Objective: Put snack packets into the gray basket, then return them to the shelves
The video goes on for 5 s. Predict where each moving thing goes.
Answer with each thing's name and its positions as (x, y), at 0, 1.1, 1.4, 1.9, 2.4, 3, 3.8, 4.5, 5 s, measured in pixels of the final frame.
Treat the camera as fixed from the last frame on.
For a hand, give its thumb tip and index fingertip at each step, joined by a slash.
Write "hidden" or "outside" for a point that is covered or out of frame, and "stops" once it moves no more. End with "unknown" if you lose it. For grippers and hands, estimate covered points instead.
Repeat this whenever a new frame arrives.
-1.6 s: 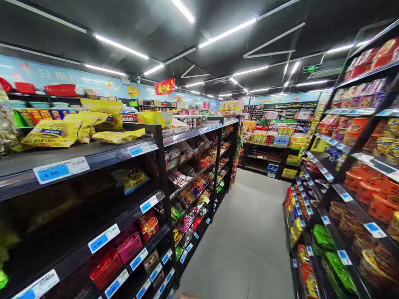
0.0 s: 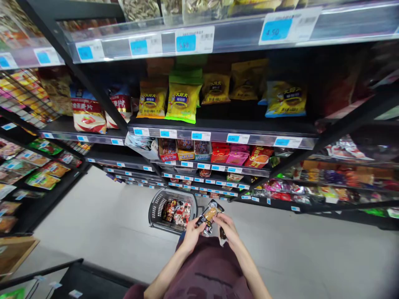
black and silver packet with tan snack: (210, 216) (206, 215) (207, 217) (196, 228) (198, 225) (193, 201) hidden hidden hidden
small white packet with dark round snack: (223, 235) (221, 238) (224, 238) hidden hidden (224, 238) (250, 265) (230, 231) (196, 194)
left hand: (207, 222)/(208, 224) (199, 214)/(199, 213) (200, 213)/(200, 213) (192, 214)/(186, 218) (191, 212)/(191, 209) (188, 205)/(186, 205) unknown
right hand: (213, 216)/(214, 222) (214, 229)/(216, 227) (217, 223)/(217, 228) (210, 240)/(202, 237) (213, 233)/(207, 231) (219, 222)/(216, 224) (256, 251)/(249, 250) (235, 223)/(232, 221) (192, 198)/(196, 189)

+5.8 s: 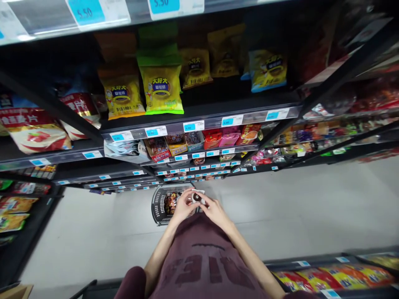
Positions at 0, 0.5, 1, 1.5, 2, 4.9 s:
small white packet with dark round snack: (198, 198) (192, 202) (188, 202) (189, 202) (200, 199) hidden
left hand: (200, 203)/(197, 194) (192, 198)/(195, 199) (186, 202)/(188, 197) (189, 203)/(189, 196) (195, 199)/(194, 206) unknown
right hand: (201, 205)/(195, 193) (196, 208)/(193, 195) (195, 212)/(192, 206) (197, 210)/(193, 206) (204, 198)/(202, 202) (230, 210)/(227, 210)

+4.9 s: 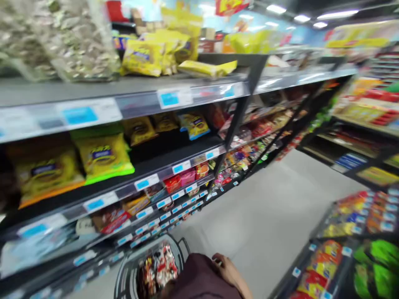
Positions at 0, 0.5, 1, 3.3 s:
right hand: (213, 261)/(211, 261) (219, 286)/(218, 287) (220, 281)/(222, 279) (180, 280)/(178, 268)

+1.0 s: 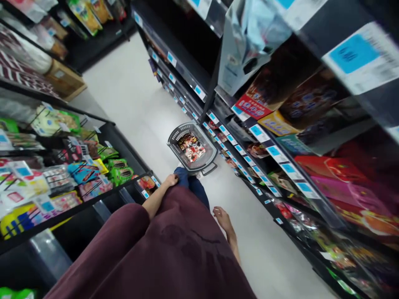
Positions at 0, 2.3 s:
left hand: (180, 180)/(178, 179) (184, 164)/(186, 166)
right hand: (214, 209)/(214, 209) (192, 159)/(196, 156)

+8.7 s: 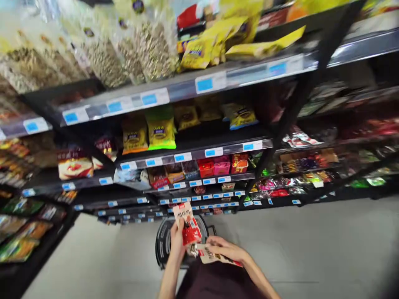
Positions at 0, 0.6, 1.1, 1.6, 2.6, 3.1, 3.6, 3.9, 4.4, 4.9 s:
red and white snack packet: (187, 223) (176, 226) (181, 225) (202, 228) (208, 234) (205, 234) (205, 240) (203, 243) (205, 259) (181, 264)
red and white snack packet: hidden (215, 289) (219, 280) (219, 257) (230, 221) (225, 227) (214, 235) (210, 239) (206, 248) (180, 256)
left hand: (185, 219)/(187, 219) (175, 223)/(176, 218) (180, 222)/(181, 219) (202, 230)/(202, 227) (208, 229)/(207, 227) (200, 230)/(201, 226) (211, 240)/(209, 230) (215, 249)/(208, 233) (208, 261)/(205, 245) (175, 262)/(174, 256)

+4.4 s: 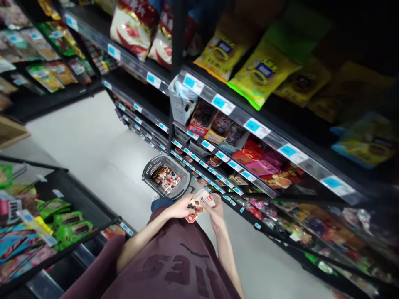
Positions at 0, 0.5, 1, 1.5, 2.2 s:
red and white snack packet: (194, 208) (173, 196) (151, 190) hidden hidden
red and white snack packet: (200, 203) (176, 190) (154, 184) (163, 183) hidden
left hand: (196, 212)/(200, 201) (170, 191)/(169, 185) (147, 184)/(148, 177) (157, 181)/(159, 180) (154, 214)/(156, 217)
right hand: (202, 203)/(211, 194) (178, 193)/(182, 187) (152, 187)/(157, 181) (161, 186)/(165, 182) (192, 165)/(195, 162)

